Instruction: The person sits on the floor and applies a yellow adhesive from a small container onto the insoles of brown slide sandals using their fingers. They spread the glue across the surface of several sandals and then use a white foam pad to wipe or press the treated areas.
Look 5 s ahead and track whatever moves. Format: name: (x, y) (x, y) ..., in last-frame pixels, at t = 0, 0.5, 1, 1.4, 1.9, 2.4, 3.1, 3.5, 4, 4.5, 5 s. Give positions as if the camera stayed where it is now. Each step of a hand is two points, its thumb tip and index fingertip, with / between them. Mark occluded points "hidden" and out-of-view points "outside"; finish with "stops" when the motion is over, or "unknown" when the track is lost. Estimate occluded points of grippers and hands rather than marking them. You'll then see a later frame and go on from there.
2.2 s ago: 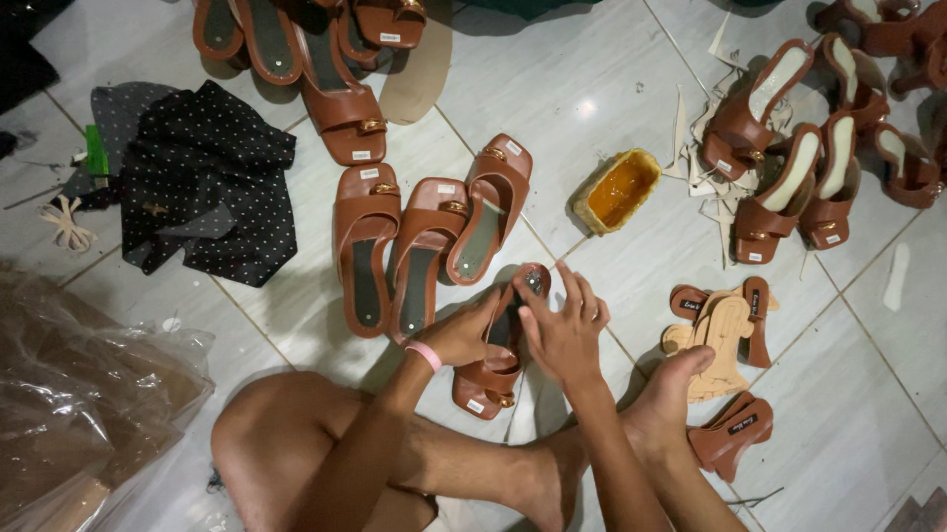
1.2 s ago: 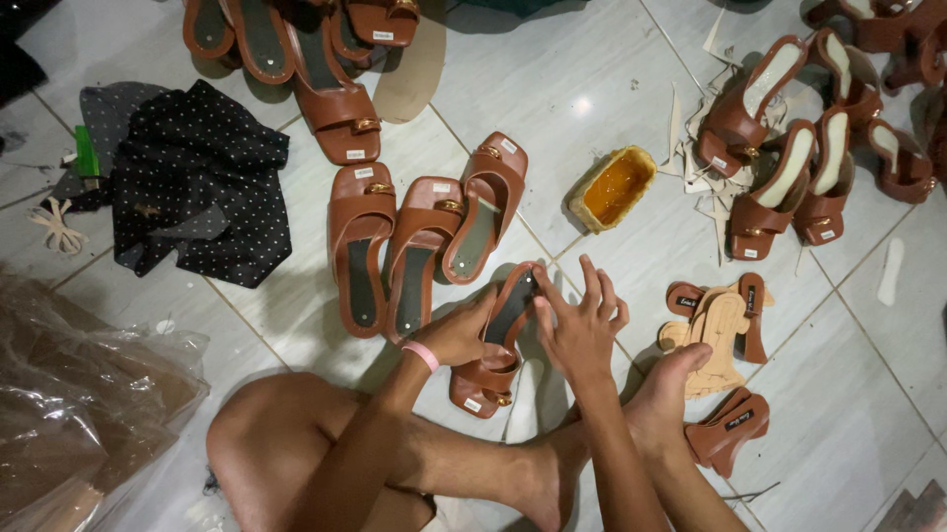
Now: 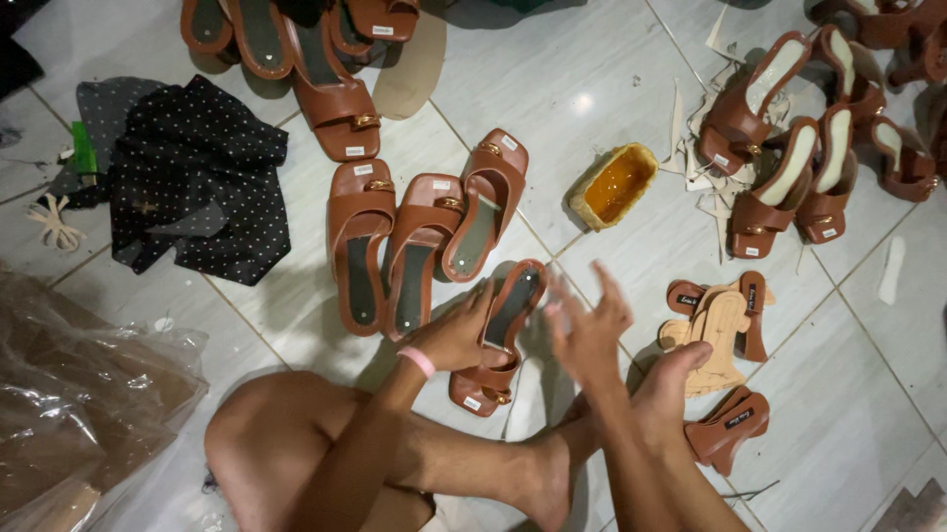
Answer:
brown slide sandal with gold buckle: (497, 337) (508, 316) (512, 313) stops
left hand: (505, 361)/(487, 275) (485, 365)/(478, 285) (495, 374)/(479, 279) (498, 382)/(486, 275) (484, 379)/(482, 279) stops
right hand: (554, 307)/(552, 281) (622, 201)/(614, 188) (652, 211)/(636, 195) (719, 244)/(710, 213) (549, 307)/(532, 284) (548, 292)/(541, 266) (539, 295)/(536, 269) (541, 297)/(540, 269) (531, 310)/(527, 283) (536, 304)/(533, 278) (514, 324)/(508, 301)

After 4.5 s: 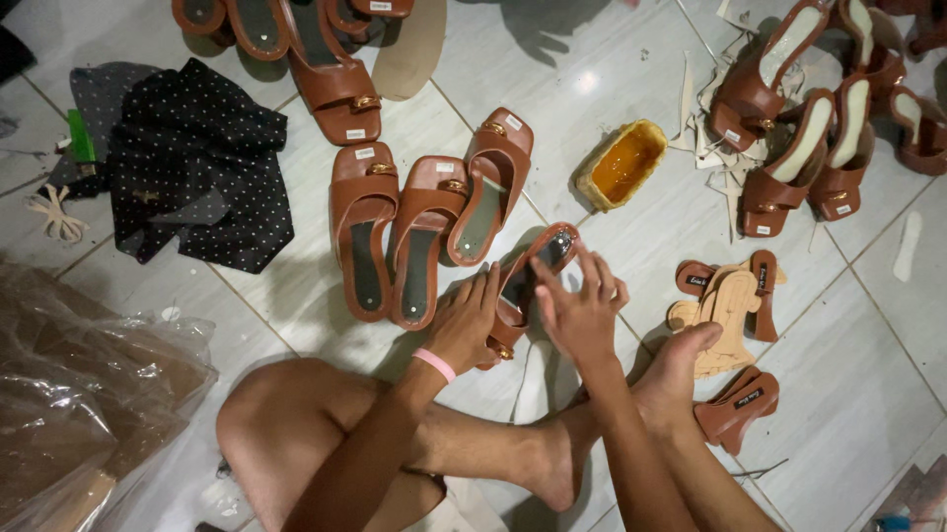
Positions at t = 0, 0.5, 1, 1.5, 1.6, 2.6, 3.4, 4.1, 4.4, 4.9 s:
left hand: (494, 359)/(490, 264) (492, 362)/(492, 264) (497, 371)/(498, 264) (484, 340)/(506, 301) (482, 337)/(505, 299) (493, 348)/(507, 293) (494, 335)/(500, 291) stops
right hand: (541, 287)/(537, 260) (518, 307)/(513, 284) (515, 313)/(508, 290) (618, 195)/(615, 186) (616, 193)/(613, 189) (655, 199)/(649, 177) (526, 304)/(520, 278) (531, 291)/(530, 266) (522, 295)/(518, 274) (523, 292)/(522, 270)

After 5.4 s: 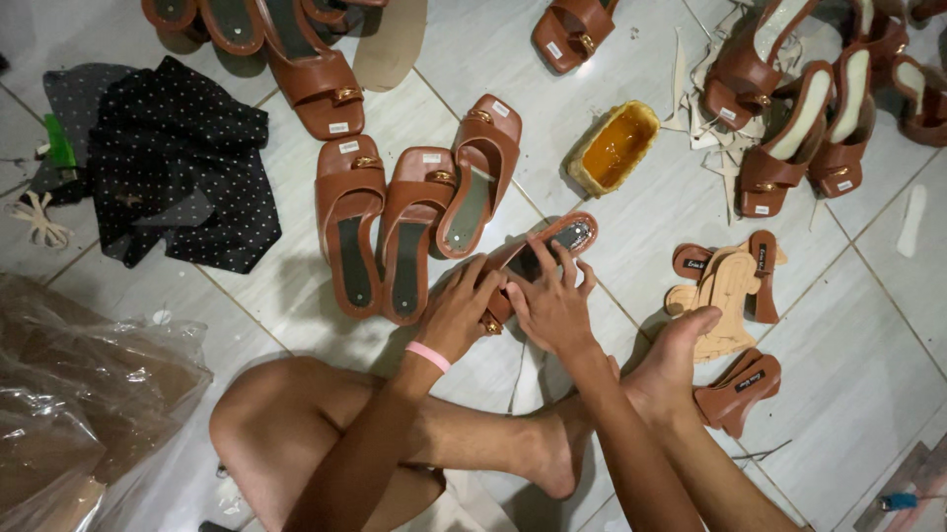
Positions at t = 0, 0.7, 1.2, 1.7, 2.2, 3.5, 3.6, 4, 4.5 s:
brown slide sandal with gold buckle: (522, 269) (523, 276) (524, 270) (530, 306) (543, 314) (521, 306) (523, 305) (519, 304) (516, 302)
left hand: (487, 326)/(499, 281) (469, 307)/(509, 271) (510, 273)/(491, 231) (525, 286)/(501, 265) (524, 278)/(502, 272) (516, 277)/(489, 277) (518, 277)/(490, 277) (516, 276)/(490, 275) (518, 278)/(498, 271)
right hand: (510, 288)/(506, 275) (654, 303)/(633, 272) (615, 277)/(620, 250) (644, 317)/(625, 282) (660, 349)/(650, 308) (513, 312)/(512, 285) (519, 315)/(517, 288) (504, 312)/(507, 288) (583, 292)/(574, 279)

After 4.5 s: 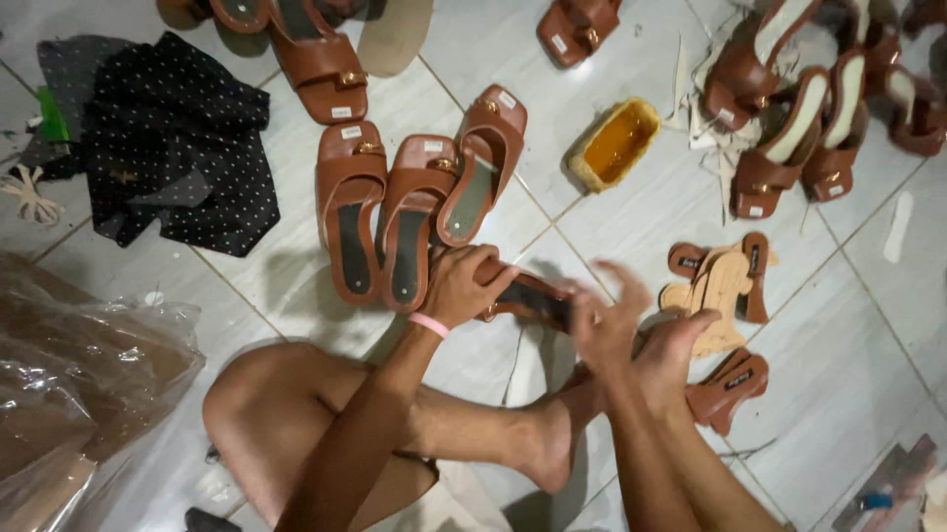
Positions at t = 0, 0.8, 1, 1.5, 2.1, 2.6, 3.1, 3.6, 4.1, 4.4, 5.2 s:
left hand: (515, 270)/(495, 263) (515, 272)/(498, 262) (515, 271)/(498, 259) (514, 268)/(495, 258) (493, 246)/(493, 246) stops
right hand: (579, 285)/(570, 272) (626, 143)/(612, 134) (659, 159)/(645, 146) (700, 251)/(704, 222) (512, 306)/(501, 283) (504, 320)/(496, 300) (506, 323)/(498, 305) (510, 317)/(504, 293) (511, 296)/(508, 277) (509, 316)/(498, 293) (515, 300)/(518, 277)

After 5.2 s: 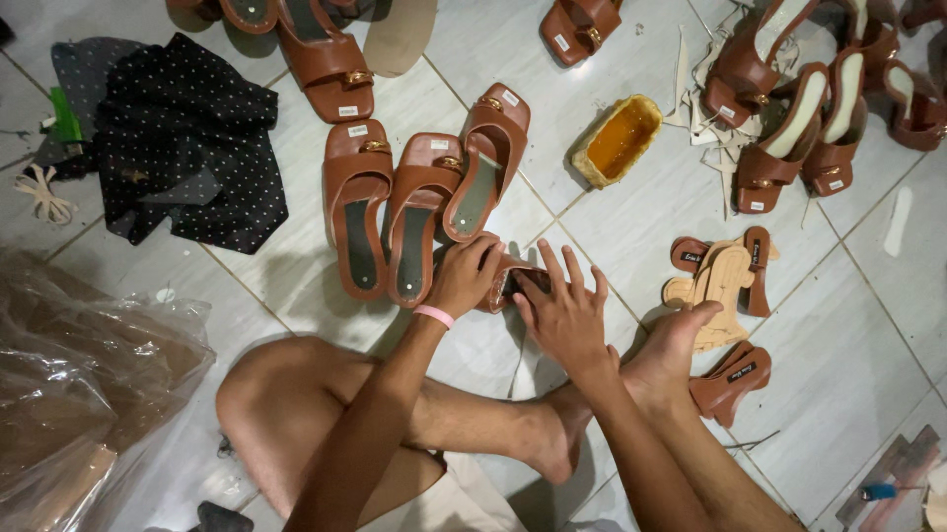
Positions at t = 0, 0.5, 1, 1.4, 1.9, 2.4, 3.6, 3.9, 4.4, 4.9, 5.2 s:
brown slide sandal with gold buckle: (516, 285) (516, 286) (519, 288) (515, 287) (518, 275) stops
left hand: (502, 245)/(499, 243) (512, 256)/(503, 248) (522, 278)/(508, 253) (478, 316)/(493, 246) (475, 290)/(503, 234) (493, 308)/(502, 233) (503, 300)/(511, 231) stops
right hand: (518, 296)/(521, 273) (535, 306)/(540, 280) (592, 330)/(596, 298) (651, 280)/(649, 253) (619, 141)/(611, 129) (665, 153)/(641, 142) (561, 291)/(542, 277) (541, 291)/(535, 270) (584, 320)/(572, 290) (606, 344)/(595, 310) (573, 326)/(564, 298)

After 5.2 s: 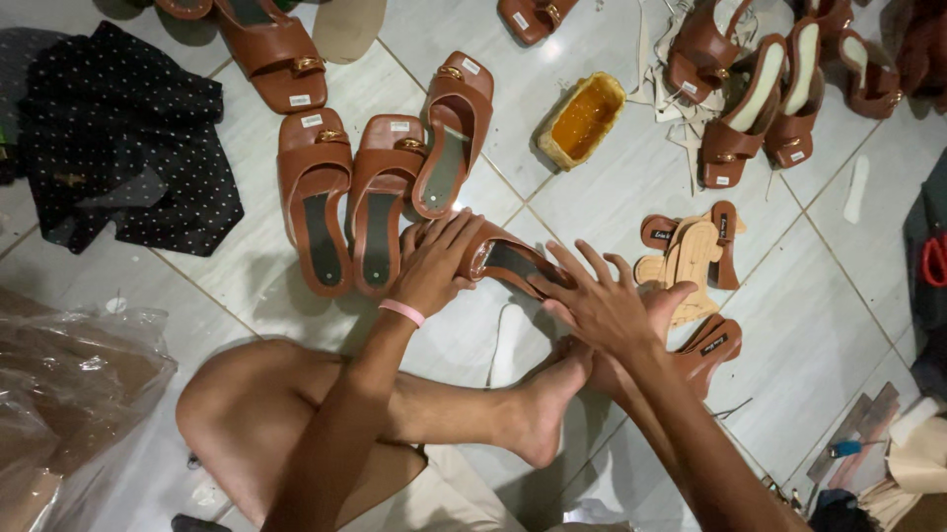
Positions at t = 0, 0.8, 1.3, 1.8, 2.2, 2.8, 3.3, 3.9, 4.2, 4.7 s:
right hand: (548, 309)/(538, 281) (551, 314)/(542, 284) (503, 285)/(501, 260) (524, 293)/(521, 267) (557, 314)/(551, 285) (562, 318)/(550, 289) (564, 322)/(557, 289) (577, 336)/(568, 308) (555, 319)/(548, 287) (504, 294)/(503, 267)

